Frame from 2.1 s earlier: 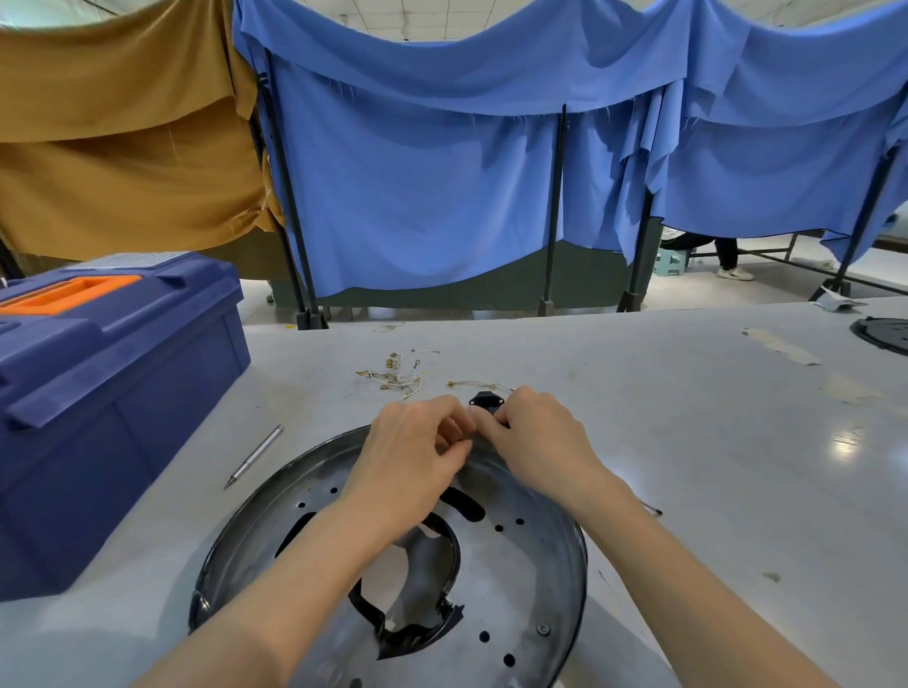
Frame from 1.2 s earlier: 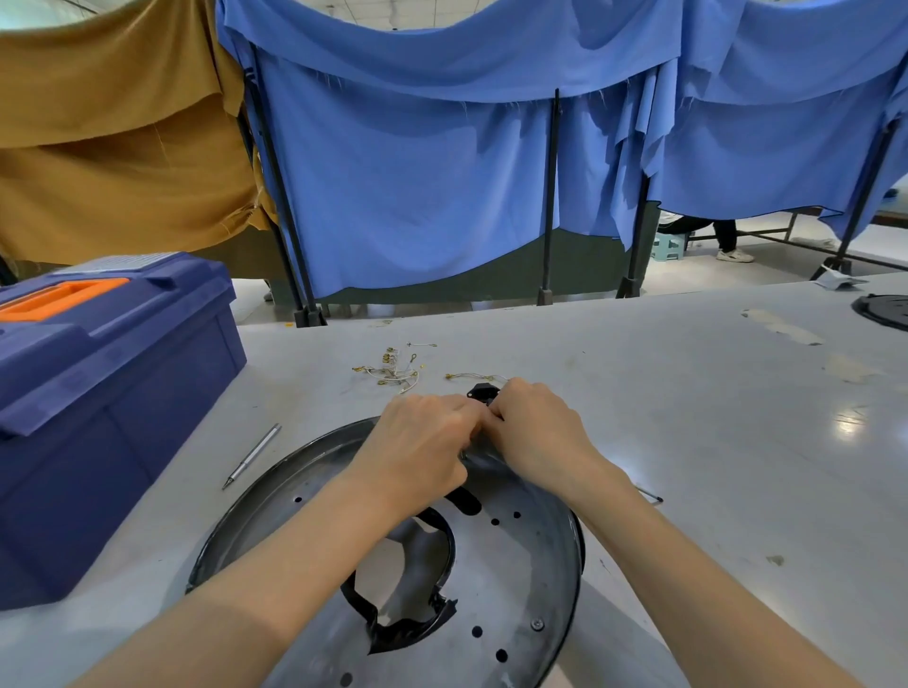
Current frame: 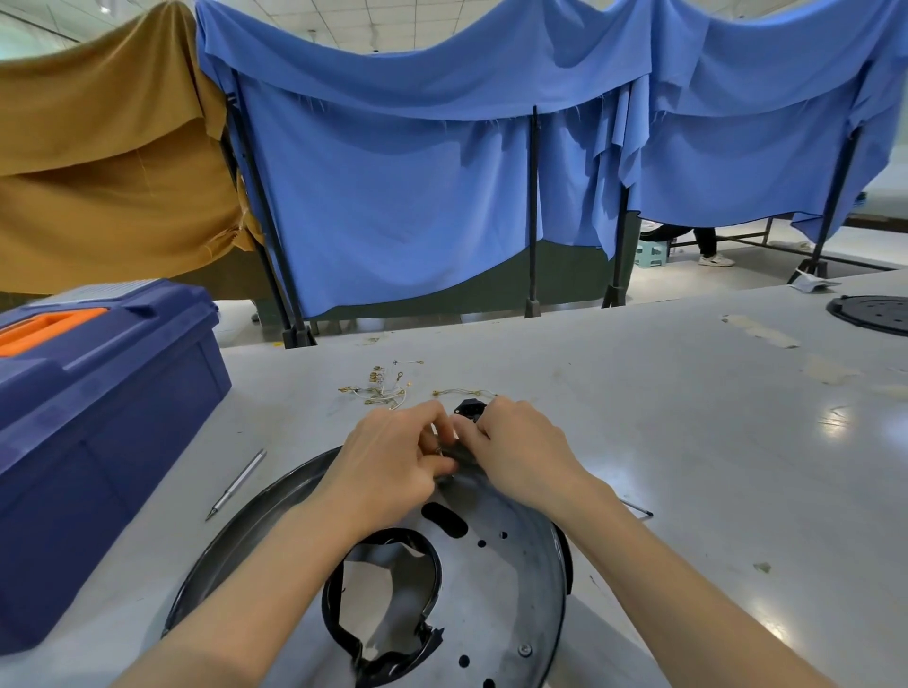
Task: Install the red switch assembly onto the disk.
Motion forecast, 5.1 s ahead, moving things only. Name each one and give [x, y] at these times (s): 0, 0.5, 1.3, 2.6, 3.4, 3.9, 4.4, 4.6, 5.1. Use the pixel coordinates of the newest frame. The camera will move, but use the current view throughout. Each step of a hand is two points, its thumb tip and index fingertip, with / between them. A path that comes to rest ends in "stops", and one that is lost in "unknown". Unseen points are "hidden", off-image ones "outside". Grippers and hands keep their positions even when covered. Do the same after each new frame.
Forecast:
round metal disk with black housing: [373, 589] [373, 589] [370, 592] [364, 590] [365, 581] [360, 586] [361, 587] [356, 587] [325, 575]
left hand: [450, 460]/[451, 445] [442, 450]/[440, 458] [441, 461]/[427, 476] [450, 472]/[443, 488] [447, 494]/[439, 474] [505, 511]/[428, 503] [507, 530]/[425, 508] [504, 534]/[426, 510] [479, 572]/[454, 487]
right hand: [450, 410]/[489, 447] [454, 437]/[492, 462] [452, 436]/[485, 458] [451, 436]/[479, 457] [554, 375]/[555, 386] [553, 466]/[560, 454] [530, 463]/[526, 450] [539, 460]/[524, 452] [540, 457]/[524, 449]

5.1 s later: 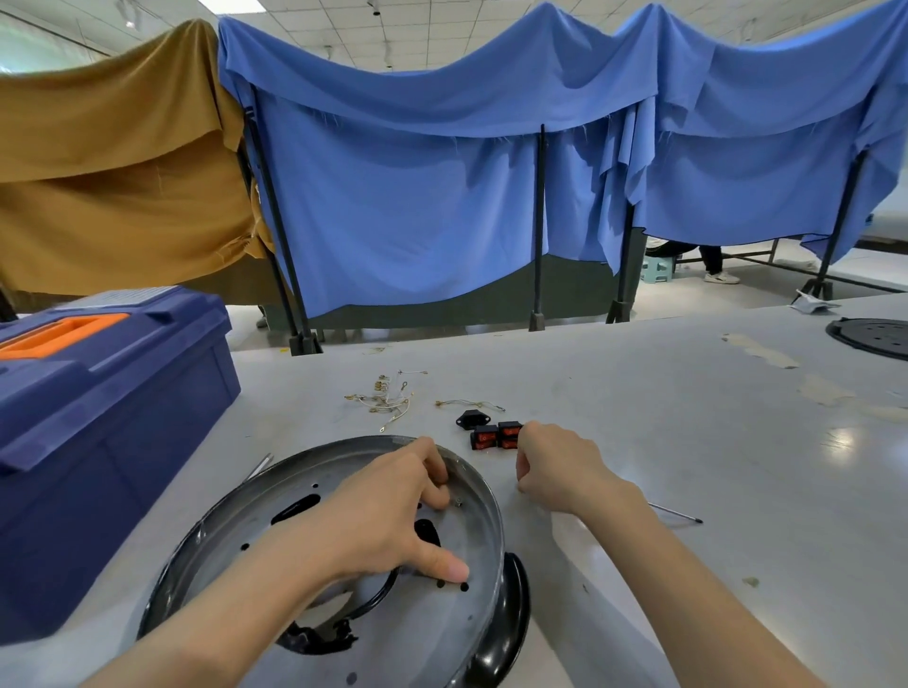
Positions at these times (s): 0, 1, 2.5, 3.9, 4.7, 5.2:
round metal disk with black housing: [329, 575] [361, 534] [357, 521] [343, 452] [318, 443] [323, 444]
short silver screw: hidden [518, 423] [526, 423] [507, 401] [452, 373] [438, 371]
left hand: [476, 576]/[454, 494] [565, 622]/[486, 535] [460, 575]/[464, 543] [412, 376]/[418, 296] [354, 374]/[366, 297] [354, 382]/[367, 299]
right hand: [538, 468]/[522, 460] [519, 421]/[526, 420] [536, 421]/[531, 422] [517, 394]/[522, 394] [455, 371]/[465, 365] [443, 373]/[455, 366]

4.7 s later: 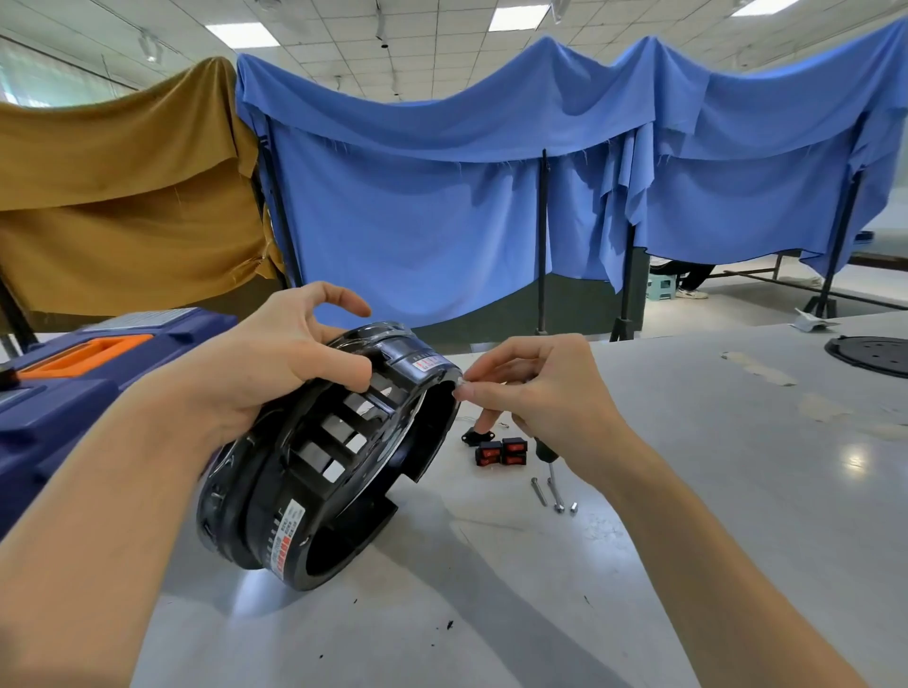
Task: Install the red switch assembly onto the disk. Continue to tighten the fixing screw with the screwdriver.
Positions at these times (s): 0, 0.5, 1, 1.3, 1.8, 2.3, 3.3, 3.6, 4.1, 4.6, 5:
round metal disk with black housing: [333, 457] [338, 458] [344, 459] [348, 463] [363, 505] [362, 588] [374, 624] [372, 632] [378, 615] [376, 603] [374, 605]
teal-handled screwdriver: [548, 457] [548, 457] [548, 457] [548, 457] [548, 457] [548, 457] [548, 457] [671, 605] [630, 428] [548, 502] [547, 504]
left hand: [367, 392]/[378, 321] [366, 400]/[379, 323] [381, 410]/[392, 334] [383, 421]/[400, 350] [403, 499]/[433, 403] outside/[498, 571] [476, 642]/[506, 599] [481, 650]/[509, 607] [498, 657]/[513, 610] [501, 670]/[516, 598] [502, 670]/[517, 597]
right hand: [460, 389]/[469, 383] [449, 391]/[460, 384] [456, 393]/[470, 390] [462, 395]/[482, 368] [482, 478]/[485, 355] [507, 607]/[507, 514] [516, 641]/[544, 579] [512, 649]/[534, 583] [708, 241]/[681, 345] [548, 329]/[576, 407] [549, 330]/[578, 408]

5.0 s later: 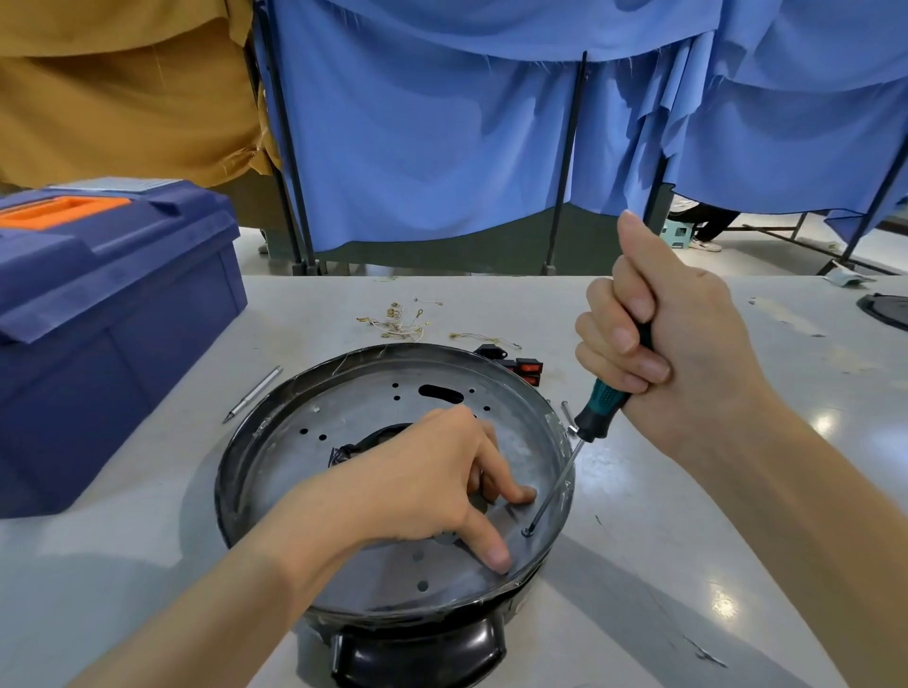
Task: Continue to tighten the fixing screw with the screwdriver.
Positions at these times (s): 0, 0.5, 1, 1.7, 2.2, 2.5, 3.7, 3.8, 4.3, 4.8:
teal-handled screwdriver: [594, 417] [586, 421] [554, 420] [546, 412] [548, 415] [552, 416] [562, 416] [552, 417] [550, 415] [539, 415]
left hand: [517, 578]/[536, 510] [517, 578]/[540, 511] [522, 519]/[530, 483] [572, 449]/[554, 405] [551, 439]/[555, 383] [555, 444]/[552, 376] [545, 439]/[575, 381] [552, 457]/[568, 375] [554, 452]/[558, 377] [530, 438]/[576, 386]
right hand: [623, 216]/[650, 311] [604, 205]/[623, 318] [541, 335]/[516, 343] [514, 367]/[539, 328] [498, 348]/[526, 330] [496, 369]/[586, 353] [502, 351]/[527, 334] [505, 352]/[527, 352] [482, 348]/[568, 351] [495, 348]/[508, 338]

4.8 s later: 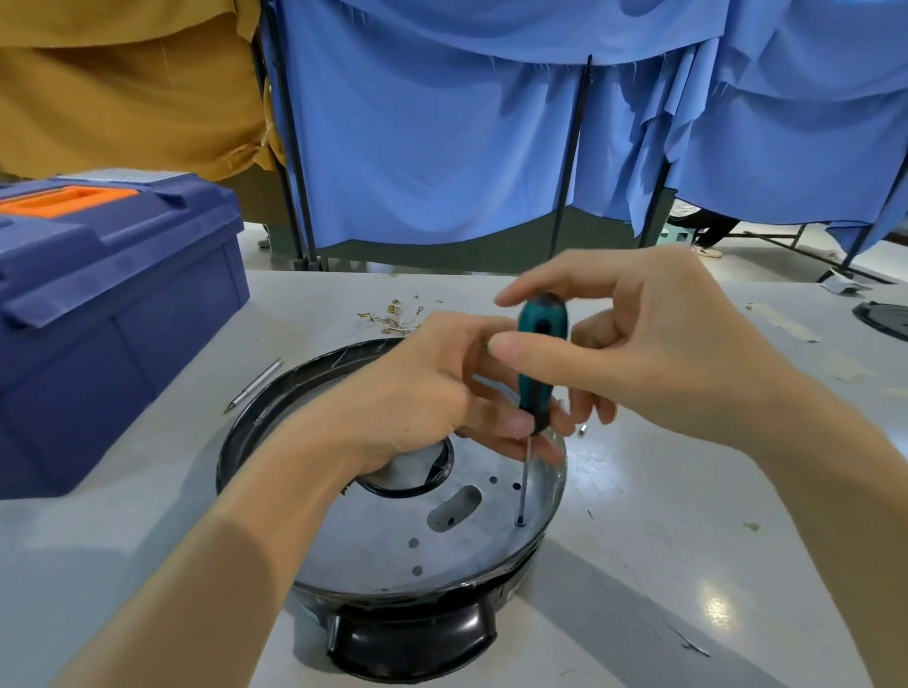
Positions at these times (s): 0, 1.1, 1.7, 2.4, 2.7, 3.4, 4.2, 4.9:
teal-handled screwdriver: [533, 407] [553, 410] [540, 409] [535, 412] [538, 409] [550, 411] [541, 408] [541, 407]
left hand: [524, 430]/[569, 381] [539, 430]/[572, 374] [533, 443]/[566, 381] [528, 439]/[566, 369] [542, 437]/[573, 374] [540, 426]/[572, 365] [558, 443]/[576, 372] [560, 437]/[566, 362]
right hand: [492, 340]/[505, 332] [493, 344]/[509, 342] [484, 369]/[531, 330] [482, 371]/[512, 364] [489, 362]/[524, 336] [487, 347]/[519, 332] [501, 349]/[523, 345] [496, 352]/[537, 343]

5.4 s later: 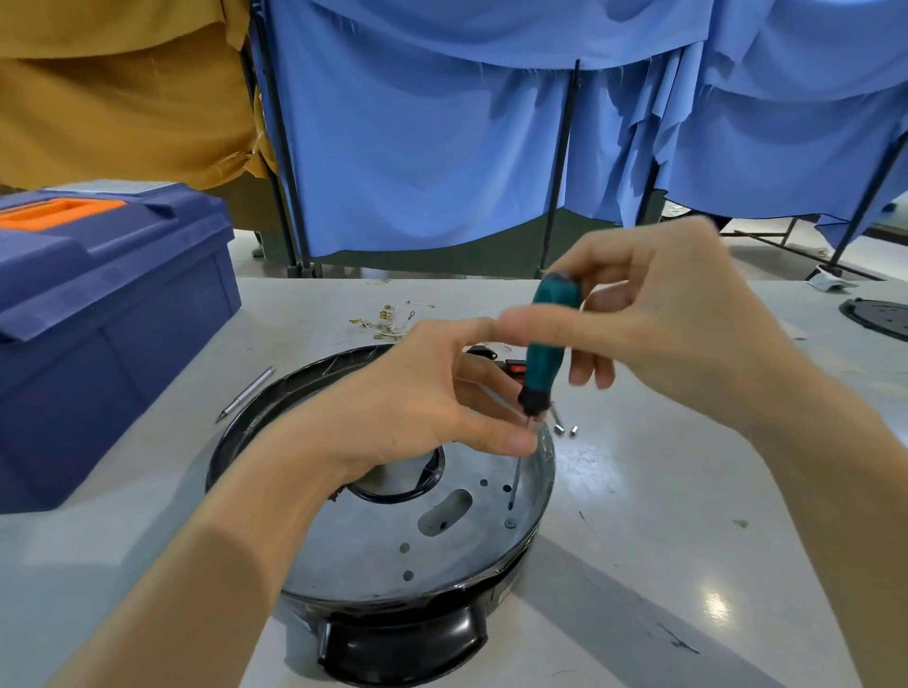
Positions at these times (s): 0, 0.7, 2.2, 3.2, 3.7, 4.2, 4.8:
round metal disk with black housing: [380, 502] [385, 499] [387, 495] [374, 479] [371, 474] stops
teal-handled screwdriver: [536, 390] [586, 337] [605, 477] [578, 498] [568, 500] [555, 490] [555, 489]
left hand: [529, 444]/[541, 357] [536, 573]/[494, 540] [489, 502]/[521, 497] [474, 506]/[496, 491] [481, 475]/[490, 494] [458, 485]/[477, 486] [458, 483]/[475, 475]
right hand: [505, 320]/[536, 308] [534, 363]/[568, 363] [547, 495]/[512, 471] [519, 514]/[504, 474] [509, 504]/[494, 474] [487, 490]/[500, 479] [486, 486]/[502, 479]

